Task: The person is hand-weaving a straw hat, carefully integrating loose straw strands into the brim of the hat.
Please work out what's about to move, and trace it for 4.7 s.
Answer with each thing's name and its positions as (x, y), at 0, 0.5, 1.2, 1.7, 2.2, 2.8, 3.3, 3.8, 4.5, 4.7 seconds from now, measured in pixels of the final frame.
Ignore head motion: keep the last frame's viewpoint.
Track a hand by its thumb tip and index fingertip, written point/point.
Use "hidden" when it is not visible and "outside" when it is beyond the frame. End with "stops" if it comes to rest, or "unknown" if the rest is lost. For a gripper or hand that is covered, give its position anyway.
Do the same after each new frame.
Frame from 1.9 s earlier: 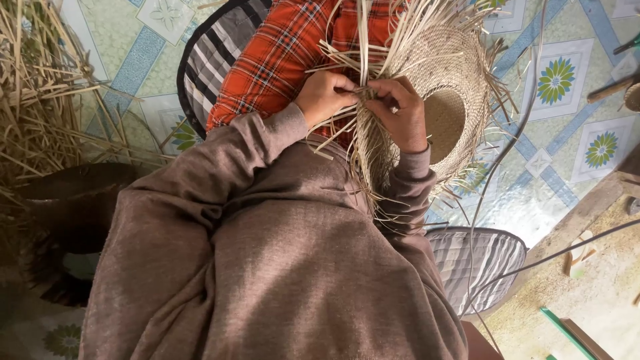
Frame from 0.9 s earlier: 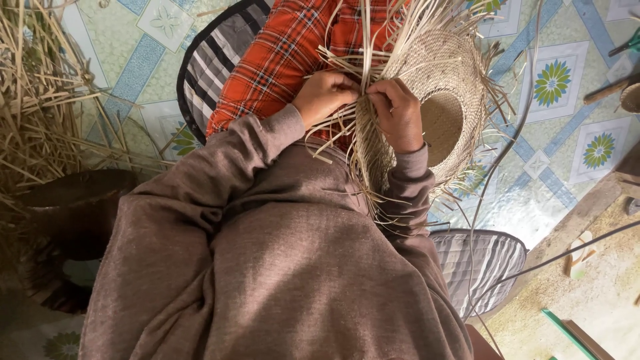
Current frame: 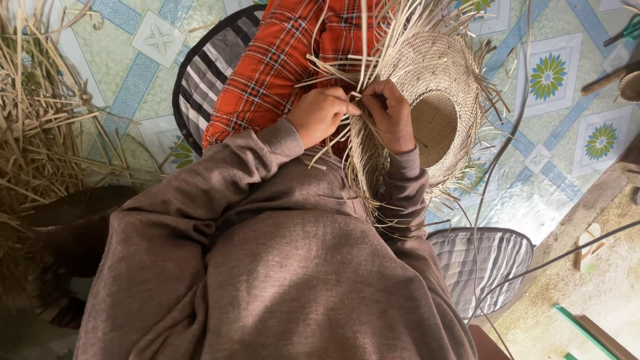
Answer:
left hand: (345, 108)/(359, 114) (351, 95)/(341, 100) (349, 105)/(351, 104) (349, 101)/(351, 102) (351, 101)/(349, 102) (347, 95)/(349, 93) (351, 95)/(355, 94) (359, 96)/(364, 91) (365, 91)/(365, 87) (364, 91)/(369, 83)
right hand: (364, 96)/(365, 94) (358, 101)/(359, 97) (360, 102)/(362, 98) (357, 108)/(366, 109) (364, 98)/(363, 92) (390, 78)/(387, 79) (410, 100)/(422, 85) (377, 98)/(373, 84) (378, 83)/(375, 83) (376, 79)/(383, 77)

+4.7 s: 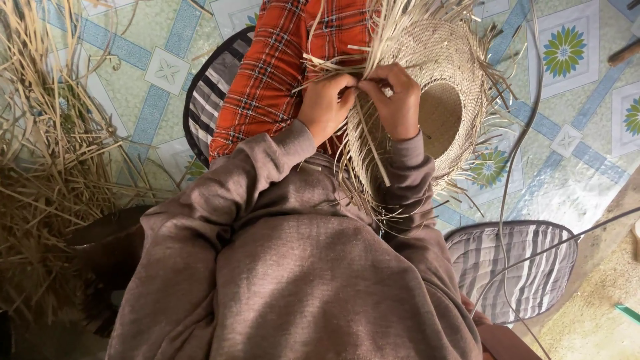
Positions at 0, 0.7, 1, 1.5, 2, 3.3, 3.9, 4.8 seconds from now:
woven straw hat: (420, 101) (417, 103) (415, 103) (414, 102) (414, 102) (416, 100) (406, 100) (413, 99)
left hand: (352, 93)/(356, 85) (355, 90)/(353, 85) (361, 87)/(358, 86) (353, 84)/(348, 83) (339, 86)/(338, 91) (348, 86)/(349, 88) (350, 85)/(352, 86) (350, 66)/(351, 61)
right hand: (362, 80)/(369, 77) (361, 75)/(377, 71) (362, 96)/(359, 99) (354, 89)/(357, 81) (369, 100)/(355, 96) (359, 86)/(358, 84) (384, 76)/(377, 79) (347, 72)/(352, 61)

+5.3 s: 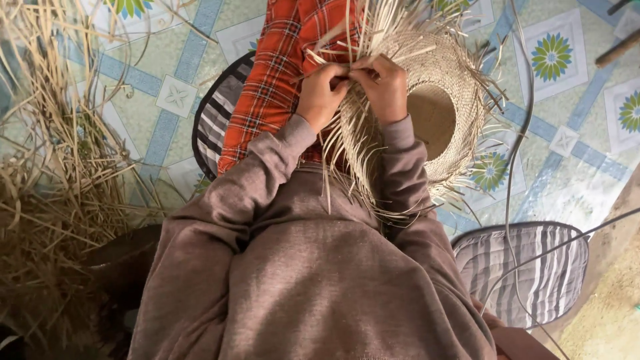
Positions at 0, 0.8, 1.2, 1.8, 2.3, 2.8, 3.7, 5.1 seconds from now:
left hand: (346, 87)/(348, 75) (355, 81)/(356, 75) (357, 81)/(356, 83) (352, 91)/(355, 85) (359, 60)/(349, 77) (348, 77)/(344, 73) (344, 69)/(345, 59) (352, 90)/(349, 87)
right hand: (353, 70)/(353, 66) (363, 68)/(371, 60) (358, 93)/(362, 91) (353, 91)/(362, 84) (352, 90)/(357, 82) (355, 84)/(355, 80) (351, 79)/(355, 62) (351, 97)/(361, 81)

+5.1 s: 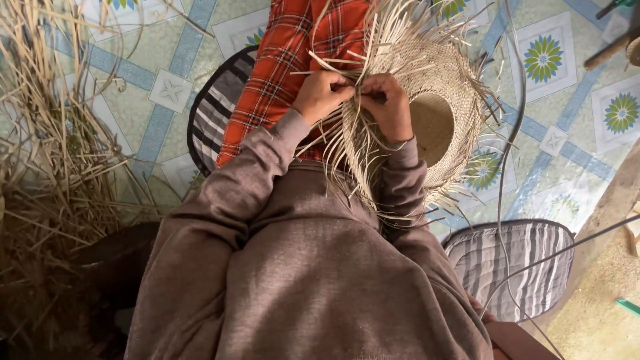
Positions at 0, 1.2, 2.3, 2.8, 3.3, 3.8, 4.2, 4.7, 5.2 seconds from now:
woven straw hat: (414, 114) (409, 114) (402, 108) stops
left hand: (354, 92)/(351, 89) (342, 106)/(346, 100) (338, 103)/(341, 103) stops
right hand: (354, 98)/(365, 82) (346, 110)/(357, 108) (345, 110)/(355, 114) (351, 101)/(353, 100) (359, 100)/(354, 92) (372, 74)/(387, 61) (349, 99)/(349, 85) (345, 97)/(345, 95) (348, 88)/(349, 85)

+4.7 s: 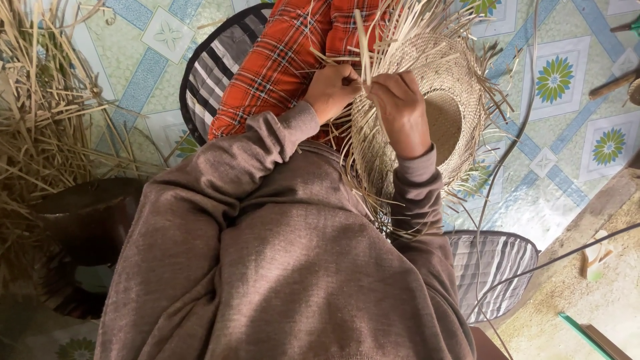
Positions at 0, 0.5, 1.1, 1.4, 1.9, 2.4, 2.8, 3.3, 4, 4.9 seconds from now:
woven straw hat: (421, 109) (420, 111) (421, 113) (422, 113) (424, 111) (426, 115) (424, 129) (428, 137) stops
left hand: (358, 91)/(358, 89) (358, 91)/(359, 88) (360, 93)/(361, 92) (363, 89)/(363, 84) (372, 81)/(365, 88) (376, 86)/(373, 86) (375, 88)/(371, 91) (373, 88)/(368, 87) outside outside
right hand: (368, 86)/(369, 84) (371, 77)/(374, 73) (366, 95)/(366, 95) (374, 74)/(377, 73) (373, 95)/(370, 96) (379, 70)/(389, 69) (382, 105)/(381, 104) (358, 109)/(374, 99) (361, 110)/(369, 103) (354, 106)/(364, 100)

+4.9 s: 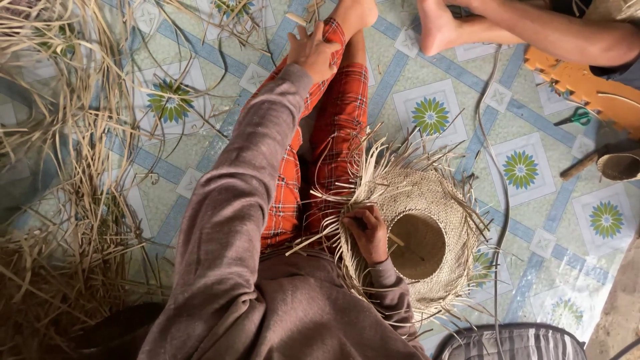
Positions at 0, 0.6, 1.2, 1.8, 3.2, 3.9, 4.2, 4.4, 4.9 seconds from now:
left hand: (328, 64)/(334, 45) (318, 38)/(306, 41) (317, 71)/(323, 77) (345, 107)/(341, 87) (321, 33)/(329, 27) (327, 39)/(326, 36) (324, 36)/(325, 41) (325, 39)/(333, 38) (325, 35)/(312, 48)

